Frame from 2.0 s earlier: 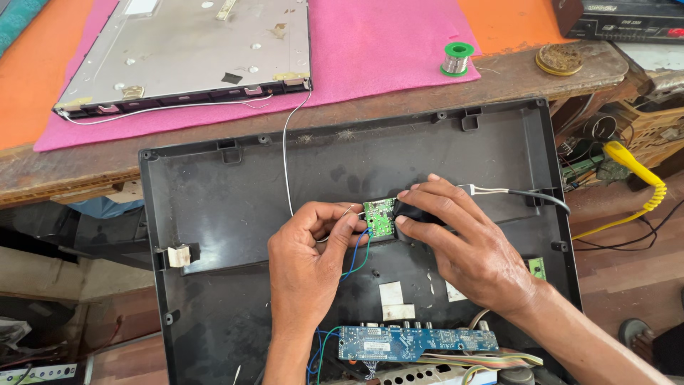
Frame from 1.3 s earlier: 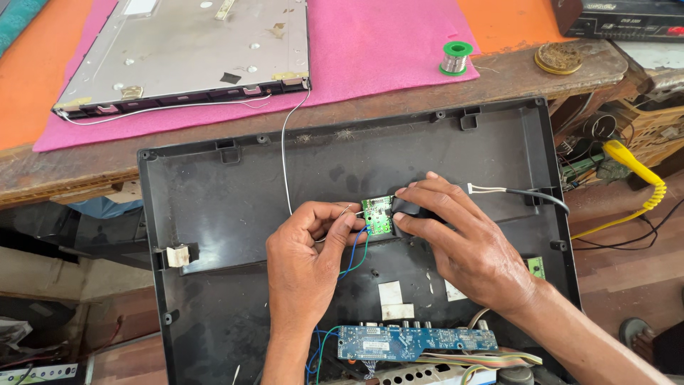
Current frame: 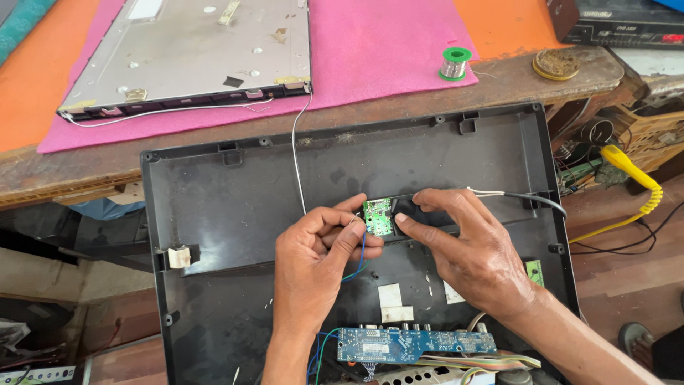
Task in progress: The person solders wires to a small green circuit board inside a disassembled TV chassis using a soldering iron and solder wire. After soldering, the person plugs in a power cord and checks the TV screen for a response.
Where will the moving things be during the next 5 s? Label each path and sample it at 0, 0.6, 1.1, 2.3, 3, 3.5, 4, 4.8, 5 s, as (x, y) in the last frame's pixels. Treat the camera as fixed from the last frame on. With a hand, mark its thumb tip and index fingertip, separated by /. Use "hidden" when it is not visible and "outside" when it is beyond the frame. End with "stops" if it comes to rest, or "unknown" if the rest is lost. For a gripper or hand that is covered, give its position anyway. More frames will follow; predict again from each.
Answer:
small green circuit board: (378, 217) (389, 314) (393, 341) (349, 317) (345, 324) (352, 317) (362, 298) stops
yellow-handled soldering iron: (615, 156) (615, 156) (615, 156) (615, 156) outside outside outside outside outside
thin white wire: (297, 176) (294, 265) (293, 297) (249, 261) (253, 259) (258, 252) (268, 238) stops
left hand: (358, 218)/(363, 216) (347, 308)/(358, 307) (366, 349)/(372, 341) (324, 344)/(332, 344) (326, 336)/(329, 344) (331, 325)/(331, 333) (340, 307)/(340, 315) (343, 305)/(348, 311) (341, 303)/(346, 309)
right hand: (432, 239)/(399, 214) (447, 338)/(411, 316) (456, 364)/(416, 343) outside/(667, 269) outside outside outside outside outside

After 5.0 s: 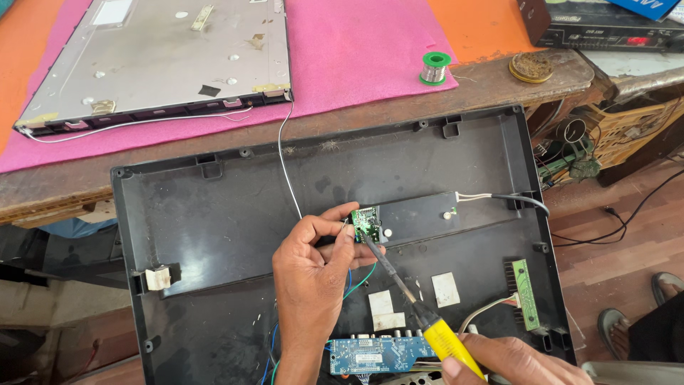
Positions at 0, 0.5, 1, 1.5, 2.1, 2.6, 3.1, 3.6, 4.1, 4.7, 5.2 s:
small green circuit board: (367, 225) (366, 222) (367, 224) (367, 227) (368, 230) (371, 235) stops
yellow-handled soldering iron: (437, 332) (432, 325) (430, 324) (429, 325) (429, 329) (446, 348) (449, 350) (476, 340) (494, 320) (498, 310) (500, 300)
thin white wire: (286, 179) (288, 177) (288, 178) (288, 180) (287, 183) (288, 189) stops
left hand: (348, 228)/(352, 235) (348, 224)/(352, 231) (349, 226)/(353, 232) (349, 228)/(353, 235) (350, 231)/(354, 238) (352, 237)/(356, 244) (353, 238)/(357, 244) (354, 244)/(355, 250) (356, 250)/(356, 247) (353, 244)/(357, 247) (351, 243)/(356, 249)
right hand: (452, 354)/(467, 340) (446, 351)/(460, 329) (444, 353)/(458, 328) (441, 357)/(455, 331) (442, 361)/(456, 337) (461, 376)/(479, 354) (467, 384)/(484, 359) (493, 371)/(509, 341) (499, 367)/(511, 341) (502, 364)/(521, 327) (502, 351)/(527, 310)

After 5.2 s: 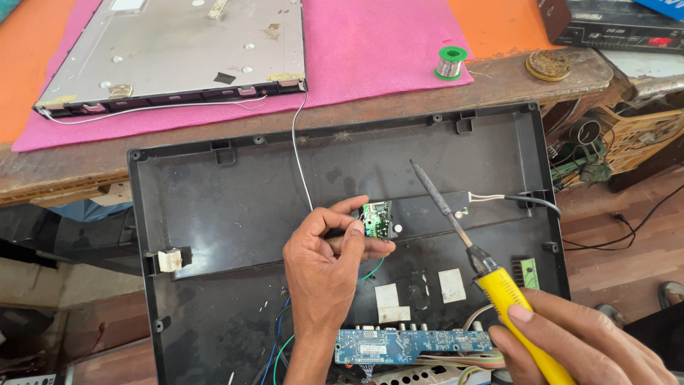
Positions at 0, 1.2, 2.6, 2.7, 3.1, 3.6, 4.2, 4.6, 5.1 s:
small green circuit board: (376, 219) (376, 220) (360, 227) (374, 224) (378, 226) (384, 222) stops
yellow-handled soldering iron: (495, 281) (498, 277) (509, 280) (530, 272) (468, 170) (437, 177) (451, 176) (456, 173) (457, 173)
thin white wire: (300, 173) (301, 174) (277, 182) (292, 178) (297, 176) (303, 174) (304, 170) (295, 174) (282, 172)
left hand: (357, 224)/(361, 230) (359, 228)/(361, 235) (340, 221)/(341, 218) (352, 232)/(354, 233) (360, 232)/(364, 235) (365, 230)/(367, 233) (364, 225)/(367, 228) (361, 217)/(363, 212) (362, 215)/(360, 204)
right hand: (495, 331)/(521, 292) (498, 322)/(522, 293) (473, 337)/(465, 309) (493, 318)/(497, 298) (402, 248)/(443, 218) (390, 246)/(416, 223) (405, 237)/(430, 215) (407, 234)/(436, 209) (406, 234)/(436, 206)

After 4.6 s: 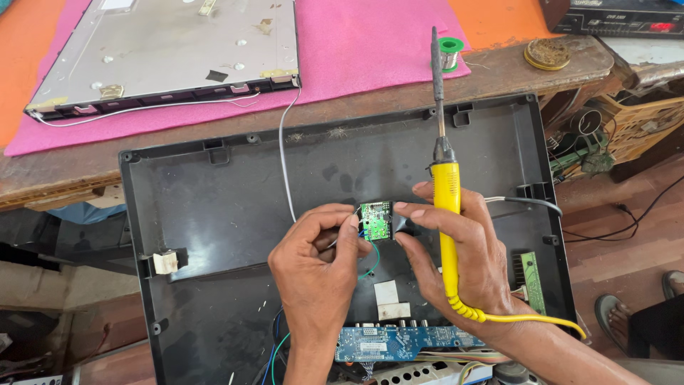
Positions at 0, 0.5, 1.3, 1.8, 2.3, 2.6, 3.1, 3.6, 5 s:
small green circuit board: (375, 220) (376, 221) (379, 223) (381, 224) (386, 229) (386, 237) (380, 239) (383, 243) (378, 240)
yellow-handled soldering iron: (446, 174) (447, 174) (454, 169) (450, 172) (459, 169) (468, 172) (458, 184) (445, 191) (436, 188)
thin white wire: (285, 176) (272, 175) (271, 175) (275, 173) (268, 172) (265, 175) (266, 176) (279, 181) (283, 181)
left hand: (353, 219)/(354, 214) (354, 217)/(351, 206) (359, 222)/(357, 212) (359, 222)/(356, 215) (361, 225)/(357, 215) (361, 227)/(357, 216) (356, 229)/(354, 221) (352, 239)/(354, 235) (349, 237)/(353, 234)
right hand: (399, 236)/(425, 211) (398, 235)/(425, 208) (399, 236)/(436, 201) (400, 239)/(429, 202) (403, 246)/(439, 207) (397, 253)/(444, 210) (397, 264)/(433, 220) (403, 265)/(425, 236) (402, 259)/(422, 229)

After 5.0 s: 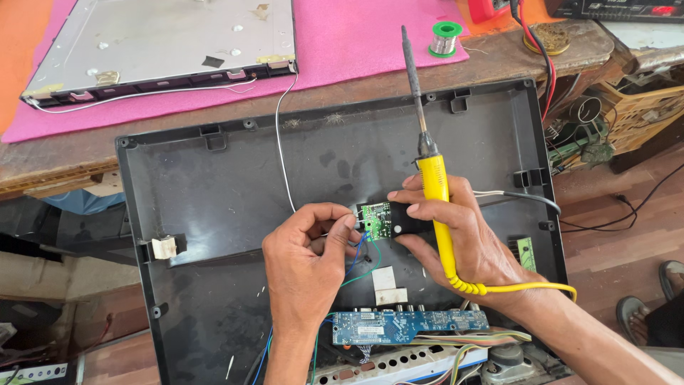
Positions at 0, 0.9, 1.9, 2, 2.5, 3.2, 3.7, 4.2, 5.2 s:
yellow-handled soldering iron: (432, 168) (431, 164) (429, 164) (430, 164) (432, 164) (431, 164) (418, 174) (432, 176) (426, 187)
thin white wire: (283, 165) (272, 159) stops
left hand: (349, 218)/(352, 216) (354, 218)/(356, 213) (348, 225)/(346, 218) (350, 228)/(350, 222) (356, 235)/(354, 227) (362, 241)/(358, 234) (363, 241)/(362, 232) (365, 236)/(363, 228) (365, 232)/(363, 227)
right hand: (400, 238)/(418, 206) (399, 238)/(418, 200) (400, 237)/(417, 202) (401, 237)/(418, 203) (401, 237)/(418, 203) (397, 239)/(416, 205) (400, 232)/(410, 215) (410, 231)/(421, 215) (412, 231)/(423, 223)

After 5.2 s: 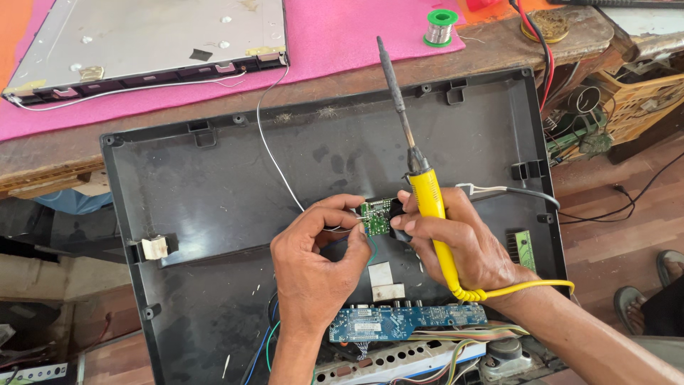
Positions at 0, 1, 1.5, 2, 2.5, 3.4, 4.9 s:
yellow-handled soldering iron: (423, 181) (432, 173) (428, 174) (433, 169) (430, 169) (429, 170) (467, 151)
left hand: (361, 229)/(359, 223) (362, 224)/(360, 215) (359, 224)/(357, 216) (357, 223)/(355, 214) (349, 219)/(345, 211) (357, 225)/(352, 219) (364, 220)/(358, 208)
right hand: (409, 226)/(420, 219) (405, 230)/(427, 208) (399, 225)/(429, 210) (400, 226)/(431, 201) (404, 226)/(430, 203) (400, 228)/(427, 205) (430, 218)/(472, 186)

